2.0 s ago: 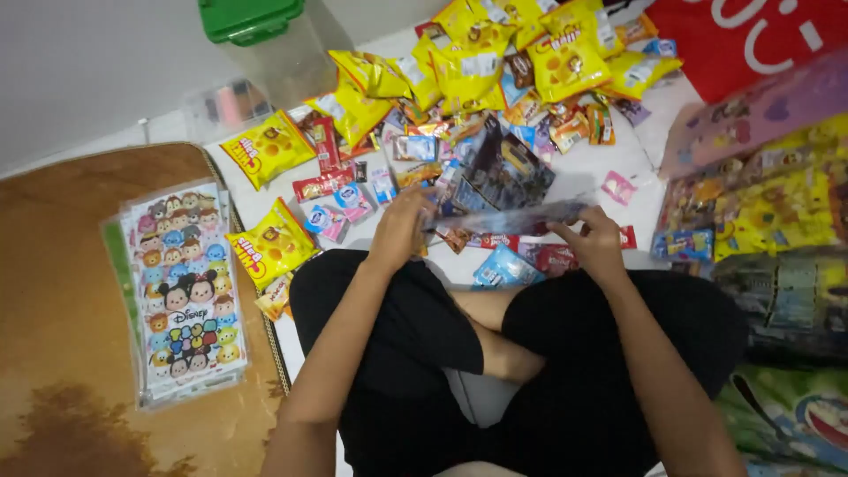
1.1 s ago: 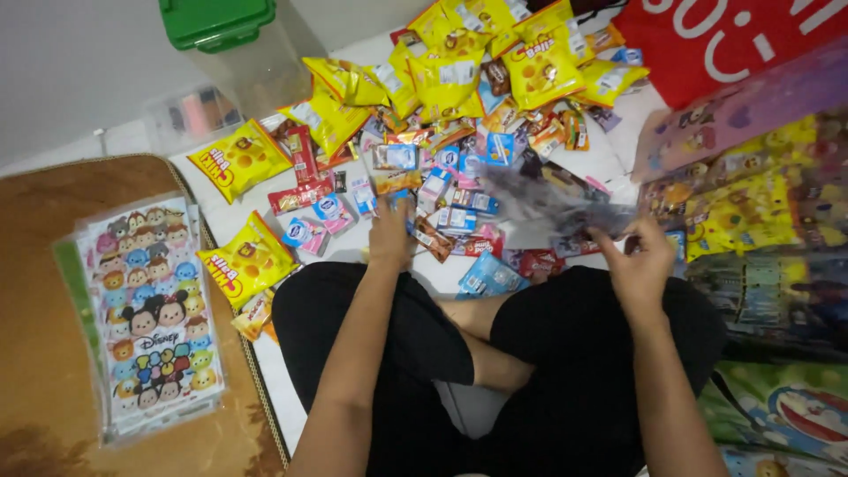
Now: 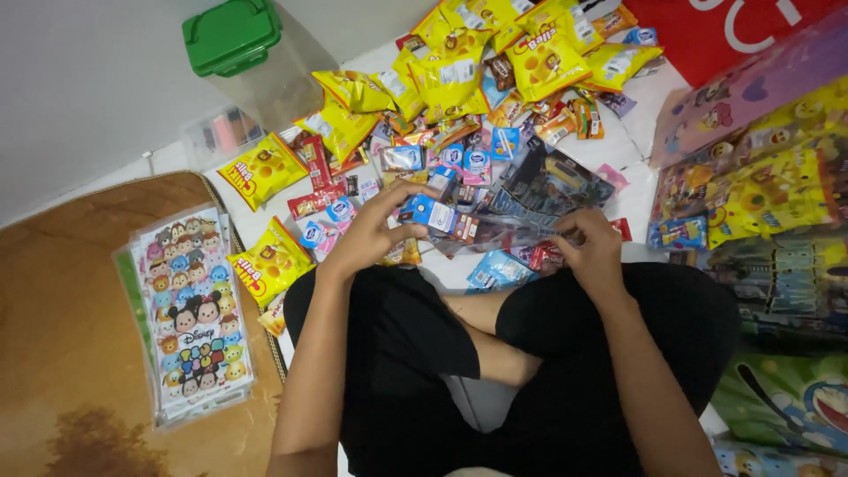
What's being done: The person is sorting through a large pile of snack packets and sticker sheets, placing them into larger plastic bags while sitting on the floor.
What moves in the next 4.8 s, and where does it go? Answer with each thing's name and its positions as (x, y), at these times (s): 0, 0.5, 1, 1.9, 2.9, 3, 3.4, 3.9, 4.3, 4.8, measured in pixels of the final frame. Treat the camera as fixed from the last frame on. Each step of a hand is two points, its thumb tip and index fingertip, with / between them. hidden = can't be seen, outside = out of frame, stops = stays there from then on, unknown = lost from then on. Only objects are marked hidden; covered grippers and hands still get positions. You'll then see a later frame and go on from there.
Spider-Man plastic gift bag: (537, 196) (532, 198) (521, 214) (492, 208) (493, 221) (507, 219) (494, 207) (479, 209) (477, 211) (543, 176)
small blue milk carton: (440, 217) (449, 220) (435, 211) (452, 217) (467, 232) (491, 223) (446, 219) hidden hidden hidden
left hand: (433, 234)/(438, 194) (447, 239)/(451, 202) (430, 226)/(423, 189) (461, 247)/(443, 214) (371, 202)/(377, 196) (396, 212)/(391, 192) (432, 225)/(432, 219) (371, 204)/(375, 206) (364, 199)/(368, 198) (381, 162)/(393, 157)
right hand: (549, 235)/(559, 233) (549, 235)/(550, 233) (548, 202)/(547, 202) (506, 186)/(498, 188) (506, 177)/(498, 180) (510, 175)/(505, 178) (515, 169)/(504, 173) (539, 179)/(536, 180) (542, 174)/(539, 174) (615, 146)/(616, 144)

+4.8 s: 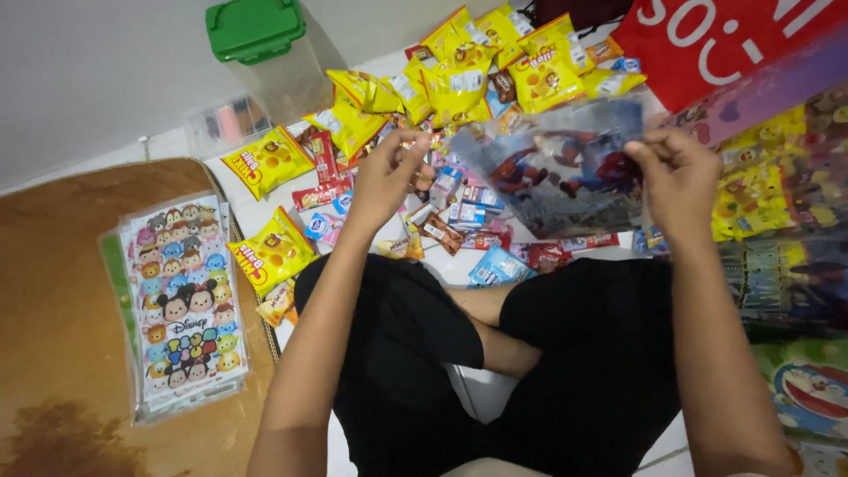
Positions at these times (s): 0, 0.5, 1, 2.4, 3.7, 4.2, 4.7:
Spider-Man plastic gift bag: (563, 170) (559, 172) (574, 166) (556, 172) (544, 168) (564, 166) (564, 159)
brown snack bar packet: (441, 233) (441, 233) (437, 202) (402, 175) (390, 111) (554, 112) hidden
left hand: (425, 142)/(431, 141) (438, 236)/(444, 222) (431, 217)/(428, 201) (389, 177)/(386, 178) (363, 119)/(355, 96) (543, 112)/(555, 99) (448, 206)/(446, 210)
right hand: (630, 144)/(632, 142) (620, 151)/(638, 151) (631, 153)/(643, 145) (627, 152)/(644, 158) (607, 154)/(616, 147) (615, 154)/(623, 151) (628, 148)/(643, 150)

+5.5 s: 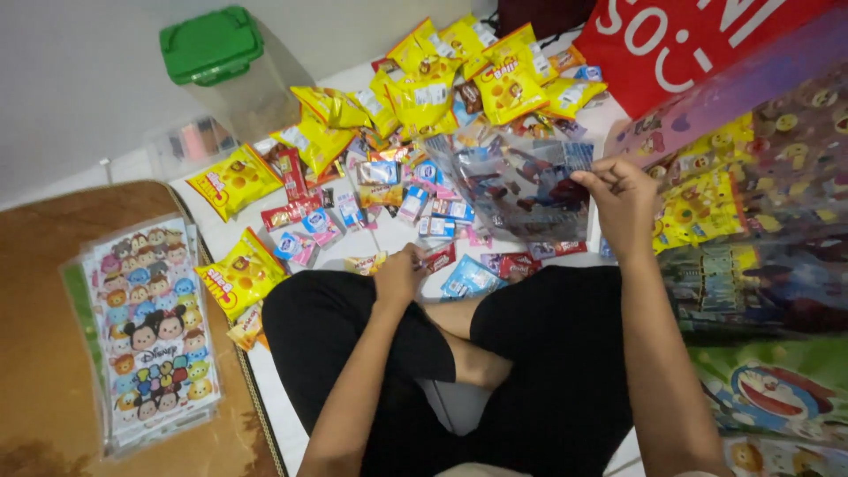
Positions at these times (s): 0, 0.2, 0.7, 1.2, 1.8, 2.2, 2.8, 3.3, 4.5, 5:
Spider-Man plastic gift bag: (517, 186) (512, 188) (525, 188) (535, 192) (533, 182) (534, 182) (527, 185) (547, 188) hidden hidden
red and purple wafer packet: (435, 258) (387, 219) (481, 130) hidden hidden hidden hidden hidden hidden hidden
small pink candy packet: hidden hidden hidden hidden hidden hidden (396, 136) (552, 147) hidden hidden
left hand: (426, 274)/(418, 261) (392, 215)/(374, 200) (489, 136)/(498, 126) (385, 135)/(383, 127) (390, 230)/(397, 195) (386, 229)/(386, 221) (427, 141)/(427, 113) (557, 144)/(575, 117) (255, 186)/(229, 167) (247, 183)/(199, 180)
right hand: (575, 171)/(586, 173) (568, 170)/(579, 173) (575, 176)/(584, 178) (591, 178)/(612, 192) (593, 184)/(615, 200) (595, 178)/(622, 197) (586, 175)/(597, 176) (590, 183)/(600, 185) unknown

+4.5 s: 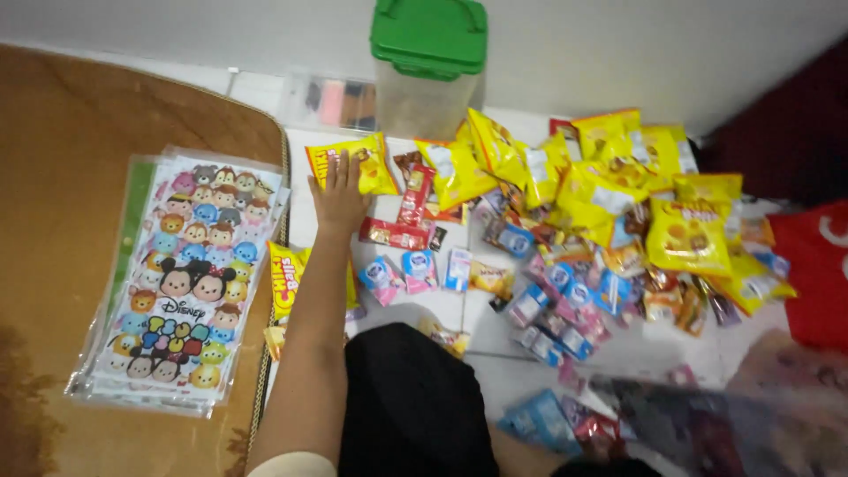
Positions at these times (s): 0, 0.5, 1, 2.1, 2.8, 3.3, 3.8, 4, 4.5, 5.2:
Spider-Man plastic gift bag: hidden hidden hidden outside outside (831, 455) outside outside outside outside
yellow Chiki Balls snack bag: (355, 164) (363, 179) (388, 164) outside outside (758, 452) (843, 415) outside outside outside
left hand: (373, 191)/(359, 158) (366, 184)/(322, 154) (390, 163)/(373, 157) outside (802, 453)/(830, 450) outside (634, 452)/(634, 392) outside/(708, 407) outside/(781, 445) outside/(810, 449)

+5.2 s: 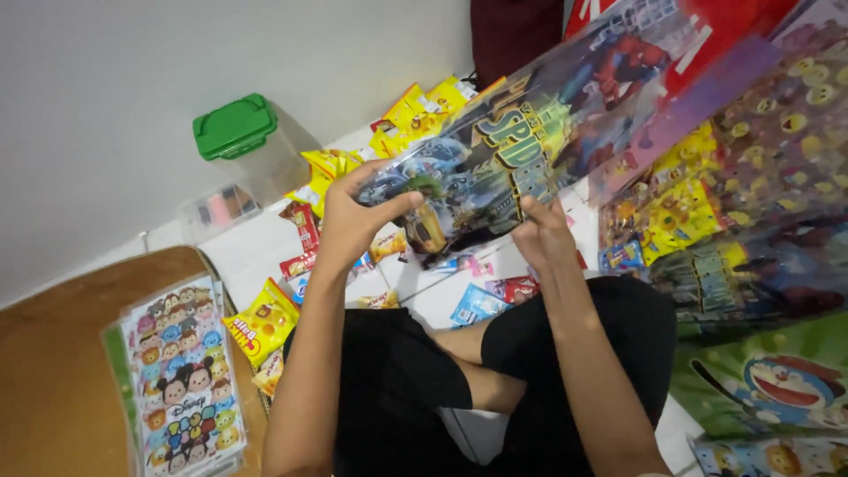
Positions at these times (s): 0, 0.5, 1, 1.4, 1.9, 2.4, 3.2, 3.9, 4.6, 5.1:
Spider-Man plastic gift bag: (543, 133) (546, 128) (534, 149) (555, 132) (561, 130) (547, 113) (498, 117) (442, 141) (500, 139) (553, 111)
yellow Chiki Balls snack bag: (546, 130) (565, 124) (554, 161) (580, 143) (587, 153) (608, 116) (546, 86) (455, 97) (558, 138) (627, 98)
left hand: (428, 204)/(408, 165) (418, 221)/(396, 181) (407, 240)/(387, 197) (416, 239)/(394, 192) (416, 232)/(389, 185) (396, 212)/(370, 173) (430, 260)/(415, 223) (393, 270)/(424, 251) (368, 246)/(351, 219) (360, 204)/(342, 181)
right hand: (532, 206)/(532, 180) (541, 174)/(549, 145) (485, 219)/(513, 180) (515, 188)/(538, 159) (535, 161)/(538, 146) (532, 164)/(535, 146) (473, 167)/(498, 144) (411, 199)/(443, 166) (507, 174)/(509, 162) (563, 141)/(554, 122)

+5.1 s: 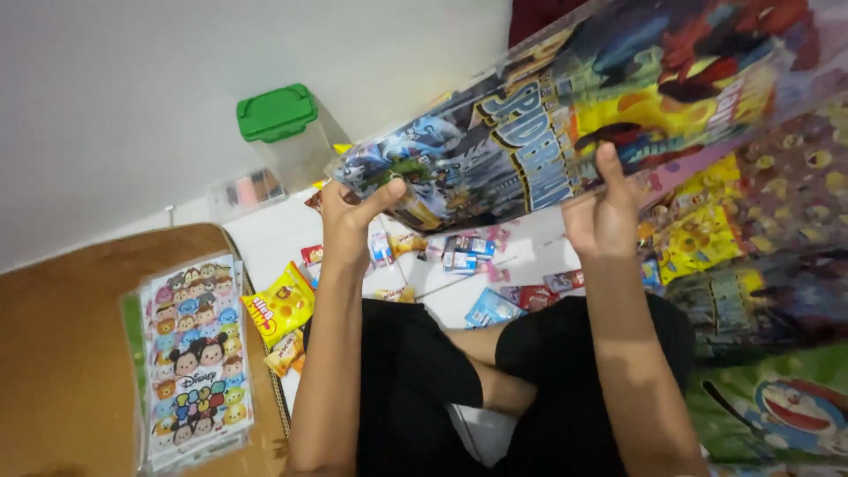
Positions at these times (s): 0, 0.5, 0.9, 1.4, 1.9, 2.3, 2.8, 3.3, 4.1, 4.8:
Spider-Man plastic gift bag: (596, 119) (557, 103) (446, 216) (439, 233) (454, 238) (454, 237) (468, 235) (463, 244) (559, 169) (799, 313)
yellow Chiki Balls snack bag: (669, 113) (634, 55) (431, 210) (442, 227) (458, 252) (457, 254) (469, 253) (510, 228) (565, 196) (733, 318)
left hand: (403, 193)/(386, 170) (431, 237)/(426, 203) (411, 251)/(399, 235) (394, 233)/(389, 223) (404, 224)/(392, 234) (406, 231)/(396, 233) (413, 236)/(404, 220) (427, 257)/(409, 227) (377, 264)/(372, 254) (390, 265)/(380, 258)
right hand: (601, 149)/(593, 132) (587, 113)/(608, 84) (473, 245)/(491, 230) (460, 258)/(467, 238) (500, 217)/(504, 224) (499, 221)/(516, 228) (546, 241)/(545, 231) (523, 239)/(508, 221) (597, 227)/(611, 217) (795, 351)/(786, 352)

